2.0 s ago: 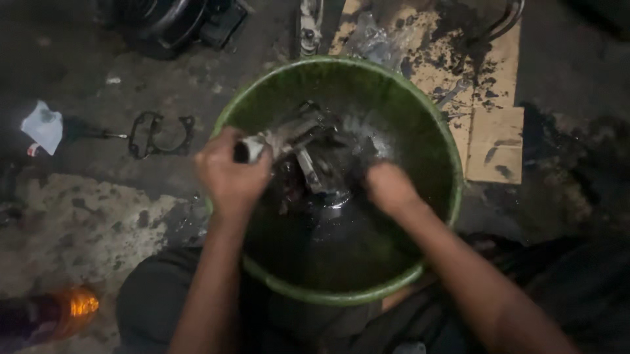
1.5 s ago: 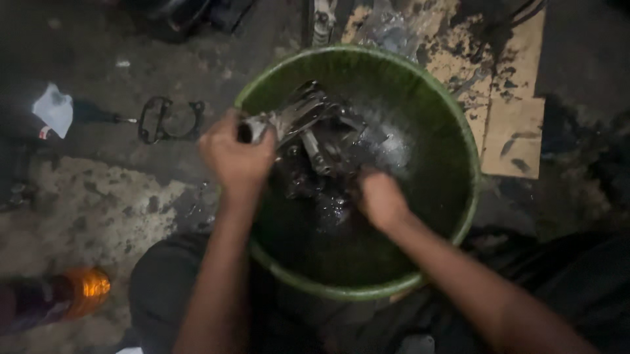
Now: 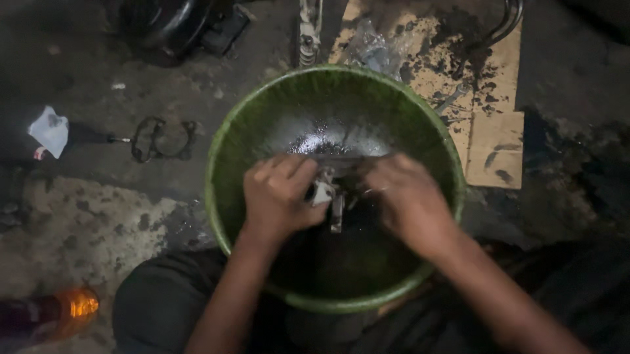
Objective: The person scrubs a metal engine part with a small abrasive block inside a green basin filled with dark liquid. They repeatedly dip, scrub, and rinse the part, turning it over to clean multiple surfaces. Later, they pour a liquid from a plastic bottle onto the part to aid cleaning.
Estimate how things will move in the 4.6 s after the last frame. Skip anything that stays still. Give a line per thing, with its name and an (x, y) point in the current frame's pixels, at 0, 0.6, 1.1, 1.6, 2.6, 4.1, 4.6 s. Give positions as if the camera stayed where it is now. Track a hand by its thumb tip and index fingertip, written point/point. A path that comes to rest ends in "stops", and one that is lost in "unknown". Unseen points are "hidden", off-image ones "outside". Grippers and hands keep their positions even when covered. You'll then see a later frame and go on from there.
finned metal engine cylinder head: (330, 185) (338, 184) (343, 179) (340, 180) (345, 178) (328, 180) (333, 184)
small abrasive scrubbing block: (367, 177) (382, 168) (386, 163) (411, 172) (367, 162) (380, 157) (387, 181)
left hand: (323, 195)/(312, 172) (332, 188)/(321, 171) (335, 191)/(323, 167) (332, 181)/(319, 165) (341, 182)/(333, 153) (300, 176)/(290, 151) (316, 182)/(307, 160)
right hand: (388, 202)/(366, 174) (397, 192)/(381, 164) (405, 182)/(387, 157) (430, 197)/(417, 158) (389, 180)/(375, 158) (397, 170)/(382, 140) (404, 194)/(393, 168)

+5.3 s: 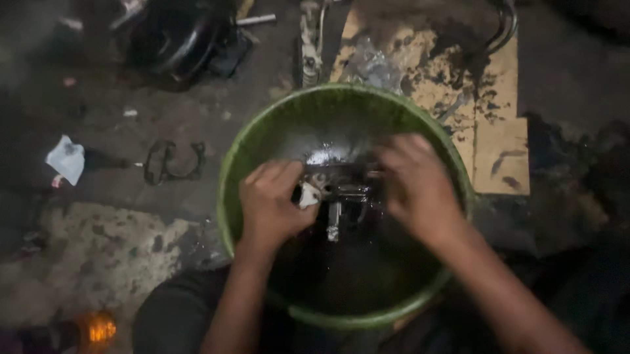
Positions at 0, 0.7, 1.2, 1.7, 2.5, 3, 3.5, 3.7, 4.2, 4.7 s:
finned metal engine cylinder head: (333, 195) (317, 189) (287, 171) (286, 161) (293, 162) (294, 164) (315, 187) (327, 208) (347, 212) (343, 204)
small abrasive scrubbing block: (376, 169) (395, 180) (376, 182) (359, 229) (356, 188) (318, 248) (398, 158) (352, 179) (362, 190) (379, 184)
left hand: (310, 194)/(298, 174) (296, 177)/(276, 162) (246, 157)/(223, 146) (254, 147)/(235, 144) (260, 142)/(240, 135) (260, 143)/(236, 137) (284, 175)/(266, 158) (301, 200)/(288, 189) (334, 225)/(328, 206) (323, 205)/(315, 185)
right hand: (400, 187)/(384, 158) (407, 198)/(399, 176) (370, 192)/(372, 186) (364, 243)/(359, 232) (353, 196)/(356, 186) (324, 260)/(318, 253) (399, 174)/(389, 155) (361, 190)/(349, 172) (393, 218)/(374, 192) (403, 209)/(379, 177)

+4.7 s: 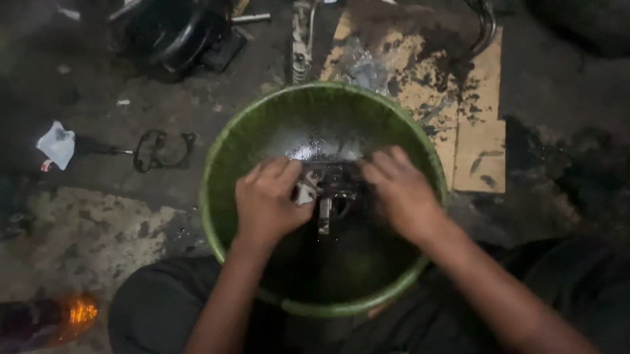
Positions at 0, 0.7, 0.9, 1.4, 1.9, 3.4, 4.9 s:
finned metal engine cylinder head: (327, 190) (330, 176) (325, 182) (339, 183) (341, 180) (343, 184) (362, 176)
small abrasive scrubbing block: (363, 172) (388, 164) (348, 165) (358, 168) (378, 178) (378, 176) (387, 166)
left hand: (308, 191)/(300, 171) (303, 175)/(297, 155) (307, 175)/(301, 151) (329, 176)/(325, 151) (332, 184)/(327, 156) (328, 182)/(321, 154) (356, 169)/(357, 143)
right hand: (386, 196)/(363, 165) (403, 192)/(397, 159) (370, 184)/(353, 166) (377, 191)/(362, 167) (392, 205)/(383, 175) (393, 194)/(380, 174) (395, 179)/(390, 167)

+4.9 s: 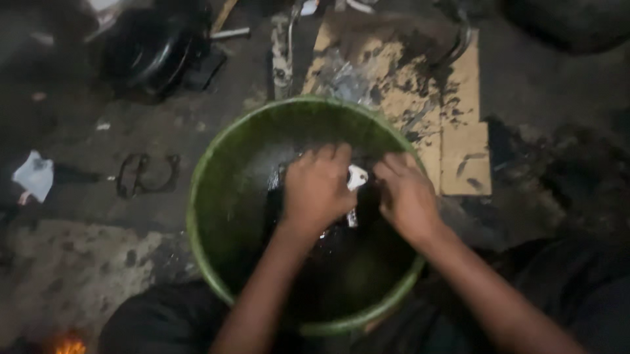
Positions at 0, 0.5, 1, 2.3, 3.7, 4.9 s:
finned metal engine cylinder head: (352, 189) (351, 183) (285, 190) (255, 193) (271, 195) (269, 201)
small abrasive scrubbing block: (377, 177) (383, 167) (358, 185) (297, 269) (305, 175) (324, 196)
left hand: (346, 182)/(345, 156) (353, 183)/(344, 149) (237, 179)/(224, 168) (187, 179)/(186, 178) (221, 162)/(221, 158) (218, 165)/(222, 153)
right hand: (386, 189)/(380, 177) (402, 187)/(385, 163) (364, 192)/(361, 182) (296, 278)/(286, 272) (304, 180)/(301, 166) (343, 216)/(323, 192)

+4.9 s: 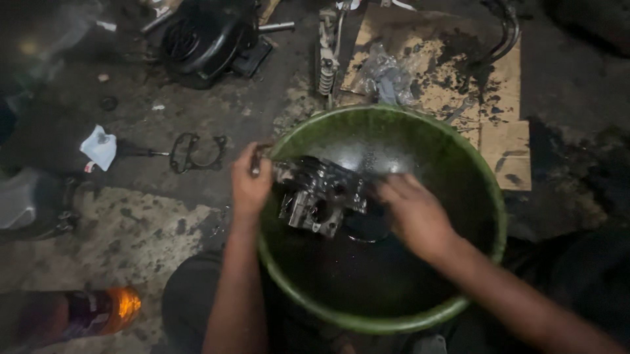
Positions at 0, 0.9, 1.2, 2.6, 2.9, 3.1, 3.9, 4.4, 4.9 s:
finned metal engine cylinder head: (315, 194) (312, 184) (308, 184) (320, 178) (328, 200) (316, 179) (292, 139) (332, 151) (320, 159)
small abrasive scrubbing block: (376, 191) (392, 185) (361, 169) (421, 150) (435, 152) (439, 166) (390, 179) (356, 217) (355, 225)
left hand: (268, 157)/(271, 145) (261, 157)/(261, 147) (255, 162)/(244, 155) (357, 184)/(348, 155) (348, 190)/(322, 155) (332, 169)/(291, 139) (284, 150)/(230, 136) (319, 163)/(281, 137) (316, 164)/(275, 155)
right hand: (394, 211)/(377, 187) (387, 192)/(395, 181) (354, 172)/(364, 162) (418, 154)/(414, 151) (433, 149)/(434, 143) (435, 161)/(443, 149) (384, 182)/(386, 166) (368, 230)/(355, 206) (366, 239)/(358, 233)

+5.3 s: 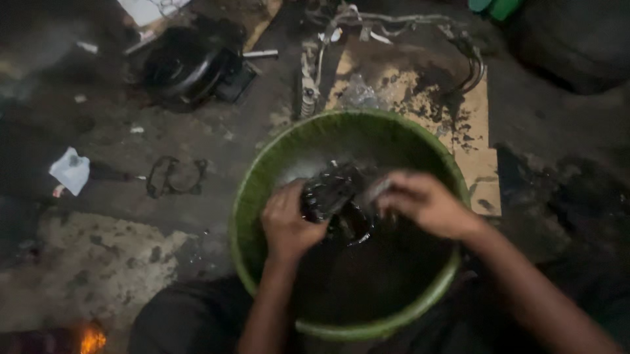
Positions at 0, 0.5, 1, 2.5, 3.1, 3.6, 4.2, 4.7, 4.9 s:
finned metal engine cylinder head: (335, 200) (349, 208) (353, 209) (354, 199) (318, 191) (325, 226) (323, 219) (328, 225) (334, 226)
small abrasive scrubbing block: (377, 192) (385, 190) (381, 188) (392, 189) (412, 160) (382, 182) (378, 196) (364, 203) (367, 206)
left hand: (329, 208)/(304, 180) (337, 218)/(328, 182) (342, 218)/(333, 179) (345, 202)/(331, 173) (301, 185)/(276, 167) (298, 235)/(286, 196) (298, 234)/(287, 195) (316, 233)/(301, 195) (324, 233)/(309, 197)
right hand: (380, 203)/(368, 199) (390, 196)/(382, 183) (393, 202)/(379, 189) (404, 205)/(400, 187) (410, 165)/(411, 150) (379, 188)/(371, 178) (391, 203)/(382, 191) (377, 225)/(373, 206) (387, 211)/(372, 206)

